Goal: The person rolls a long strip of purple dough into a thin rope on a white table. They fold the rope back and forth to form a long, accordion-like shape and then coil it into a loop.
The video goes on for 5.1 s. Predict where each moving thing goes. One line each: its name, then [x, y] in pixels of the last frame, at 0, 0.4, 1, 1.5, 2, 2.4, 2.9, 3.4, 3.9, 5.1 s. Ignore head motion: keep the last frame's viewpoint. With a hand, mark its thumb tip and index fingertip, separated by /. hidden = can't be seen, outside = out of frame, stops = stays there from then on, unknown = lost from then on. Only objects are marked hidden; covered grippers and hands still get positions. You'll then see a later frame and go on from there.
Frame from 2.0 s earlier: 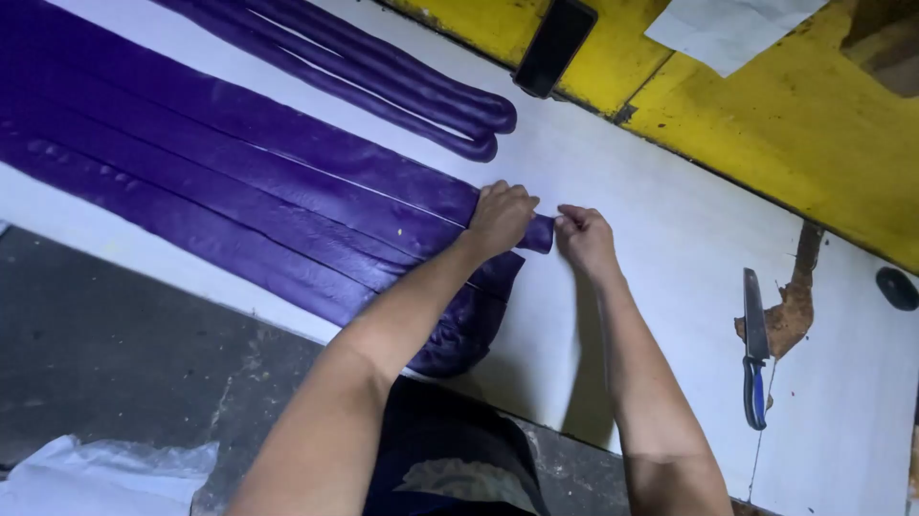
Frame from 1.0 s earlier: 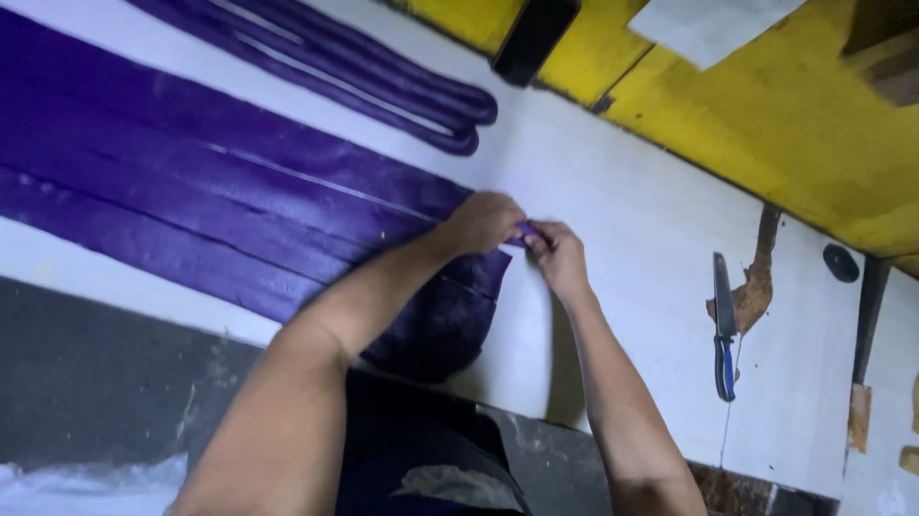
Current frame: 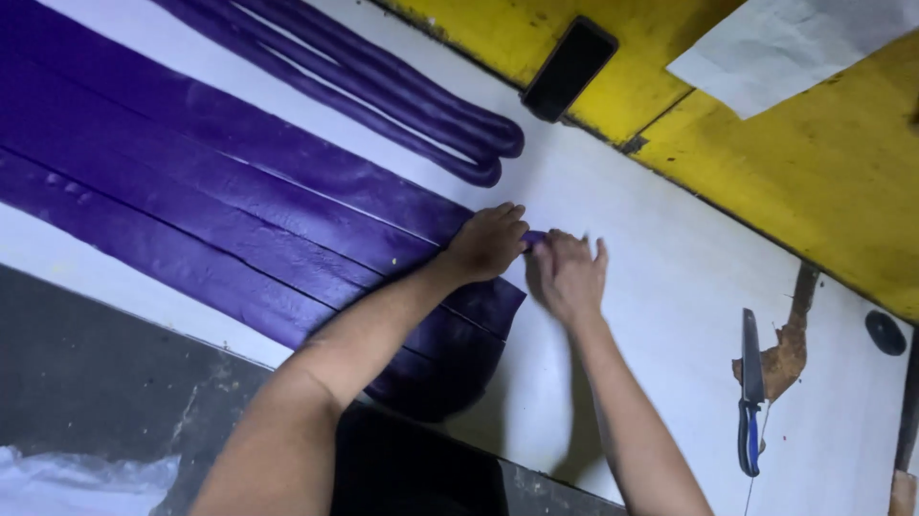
long purple dough strip: [280, 146] [267, 144] [253, 141] [254, 135] [263, 150] [244, 138] [237, 133] [219, 126] [187, 130] [132, 97]
left hand: [526, 244]/[526, 225] [508, 253]/[506, 227] [482, 250]/[480, 218] [464, 237]/[462, 201] [467, 228]/[457, 190] [464, 222]/[460, 184] [424, 209]/[427, 174] [366, 215]/[362, 193] [348, 197]/[339, 176] [276, 169]/[280, 144]
right hand: [538, 247]/[546, 237] [529, 238]/[529, 220] [509, 215]/[513, 218] [469, 199]/[483, 200] [500, 251]/[520, 219] [454, 227]/[472, 192] [439, 177]/[455, 186] [399, 205]/[417, 207] [378, 200]/[389, 187] [290, 153]/[310, 149]

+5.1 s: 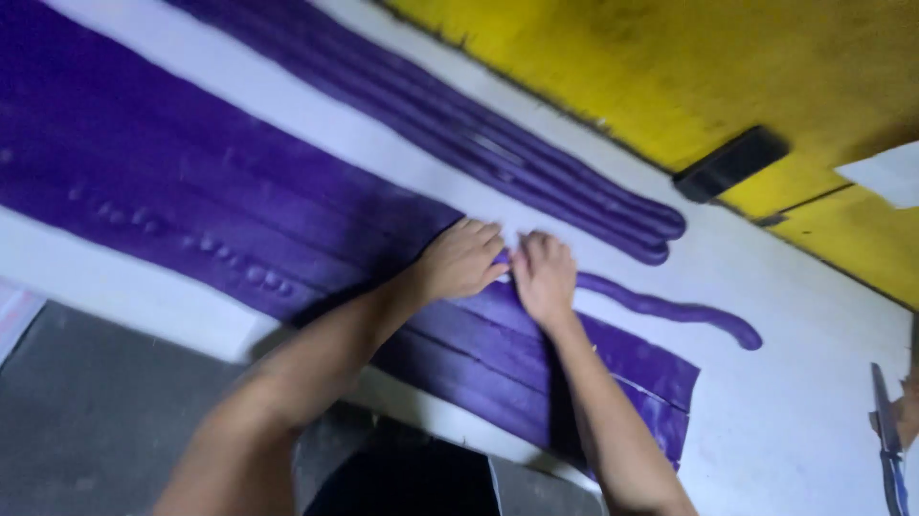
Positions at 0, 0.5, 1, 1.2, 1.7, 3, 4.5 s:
long purple dough strip: [373, 205] [389, 203] [379, 205] [362, 192] [337, 192] [292, 155] [236, 128]
left hand: [508, 269]/[502, 242] [481, 264]/[483, 237] [498, 240]/[494, 207] [496, 224]/[500, 200] [472, 246]/[473, 221] [414, 201]/[415, 189] [350, 172]/[332, 125]
right hand: [513, 251]/[523, 244] [489, 273]/[504, 241] [501, 238]/[504, 214] [506, 228]/[507, 207] [508, 214]/[518, 233] [447, 216]/[462, 225] [457, 201]/[466, 193]

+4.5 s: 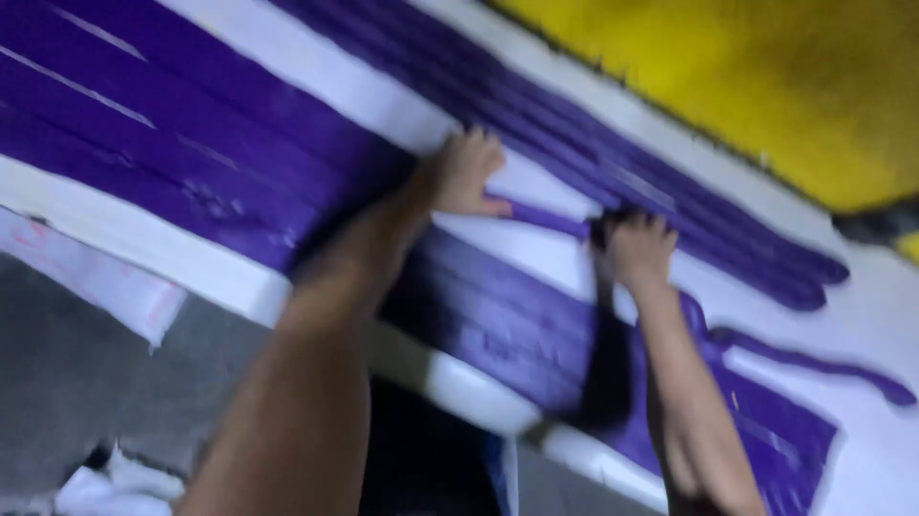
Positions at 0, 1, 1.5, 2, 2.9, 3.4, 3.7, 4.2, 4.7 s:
long purple dough strip: [409, 172] [381, 166] [454, 172] [401, 186] [476, 182] [448, 160] [428, 156] [384, 122] [379, 134]
left hand: [511, 214]/[494, 168] [434, 216]/[435, 196] [456, 179]/[459, 146] [390, 188]/[391, 162] [391, 141]/[389, 99] [354, 132]/[362, 121] [359, 135]/[374, 107] [295, 124]/[303, 87] [230, 112]/[239, 83]
right hand: [612, 243]/[621, 234] [447, 234]/[477, 209] [464, 143]/[483, 153] [417, 170]/[433, 163] [394, 109]/[408, 107] [383, 139]/[406, 129] [385, 87]/[407, 111] [314, 97]/[338, 95] [261, 138]/[288, 111]

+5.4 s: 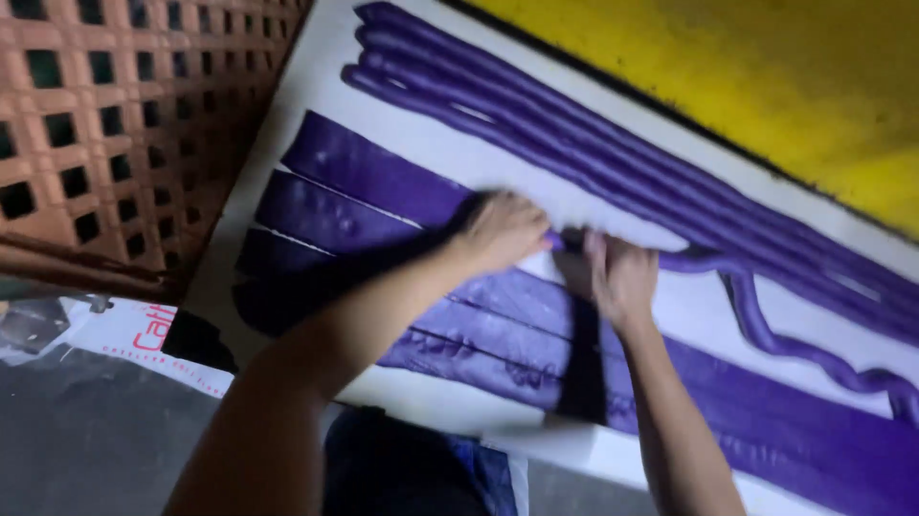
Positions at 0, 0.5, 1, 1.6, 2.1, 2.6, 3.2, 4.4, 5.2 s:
long purple dough strip: [689, 261] [660, 262] [660, 262] [674, 273] [630, 256] [634, 264] [604, 265] [596, 262] [589, 265]
left hand: [551, 245]/[543, 226] [521, 237]/[518, 204] [493, 221]/[501, 170] [484, 196]/[476, 152] [447, 212]/[451, 193] [471, 176]/[467, 139] [439, 185]/[432, 144] [374, 177]/[367, 141] [332, 157]/[322, 131]
right hand: [592, 236]/[594, 253] [551, 199]/[558, 211] [497, 183]/[512, 169] [505, 192]/[520, 169] [487, 208]/[487, 178] [497, 192]/[511, 168] [442, 130]/[465, 145] [384, 164]/[398, 134] [339, 152]/[351, 123]

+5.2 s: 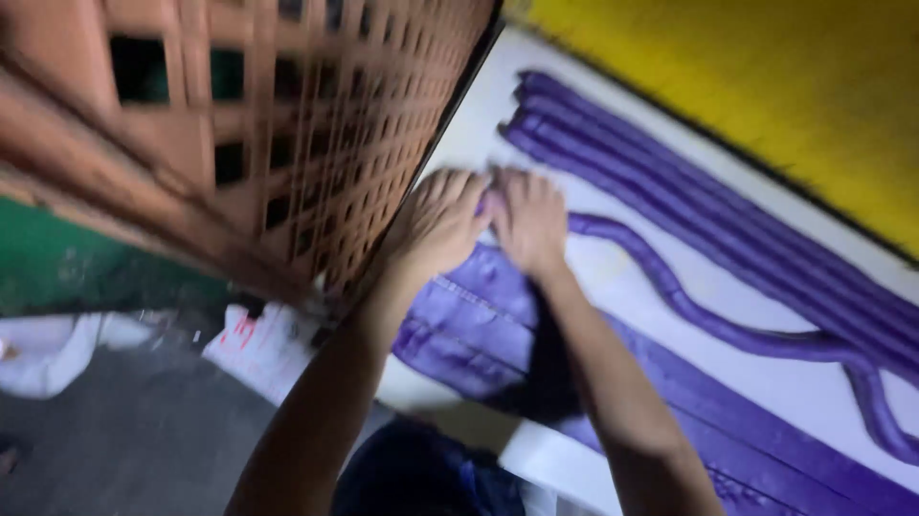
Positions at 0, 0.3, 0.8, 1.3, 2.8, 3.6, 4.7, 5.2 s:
long purple dough strip: [747, 340] [759, 345] [740, 336] [729, 342] [807, 365] [803, 352] [871, 368] [874, 364]
left hand: [493, 207]/[485, 183] [504, 185]/[494, 163] [492, 183]/[492, 164] [490, 204]/[486, 175] [523, 191]/[511, 208] [532, 190]/[552, 167] [636, 244]/[646, 225] [698, 283]/[732, 265]
right hand: [490, 200]/[501, 175] [521, 192]/[537, 173] [515, 180]/[519, 177] [514, 161]/[524, 174] [524, 282]/[529, 235] [590, 194]/[597, 184] [721, 289]/[737, 281] [718, 303]/[741, 291]

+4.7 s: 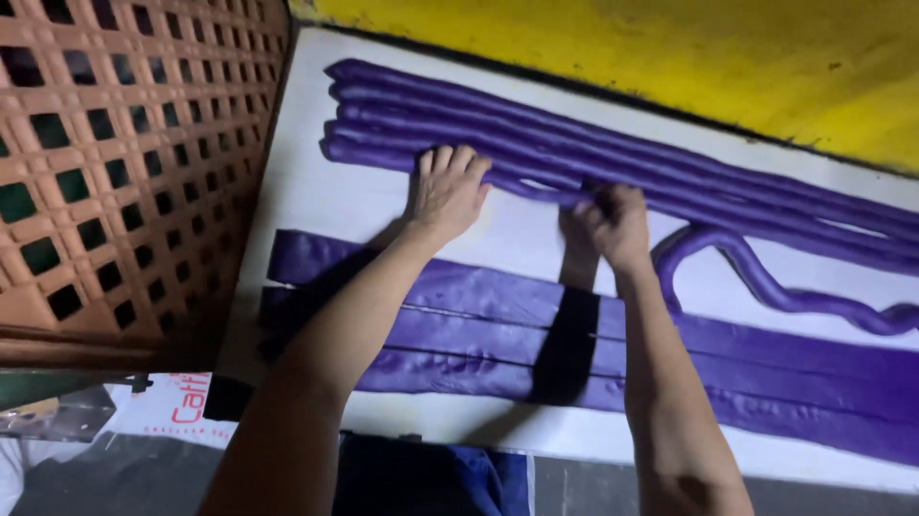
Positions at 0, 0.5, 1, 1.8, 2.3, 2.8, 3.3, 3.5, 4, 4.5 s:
long purple dough strip: [711, 235] [715, 230] [709, 236] [833, 283] [866, 301] [893, 307] [885, 316] outside outside outside
left hand: [485, 189]/[486, 168] [553, 207]/[572, 181] [594, 235]/[618, 214] [614, 224]/[647, 191] [694, 244]/[719, 225] [799, 263]/[820, 249] [798, 265]/[815, 248] [821, 269]/[836, 256] [832, 274]/[849, 262] [909, 284]/outside
right hand: [582, 206]/[594, 194] [587, 220]/[603, 202] [709, 260]/[735, 250] [701, 260]/[718, 235] [754, 268]/[772, 251] [797, 274]/[808, 246] outside outside outside outside

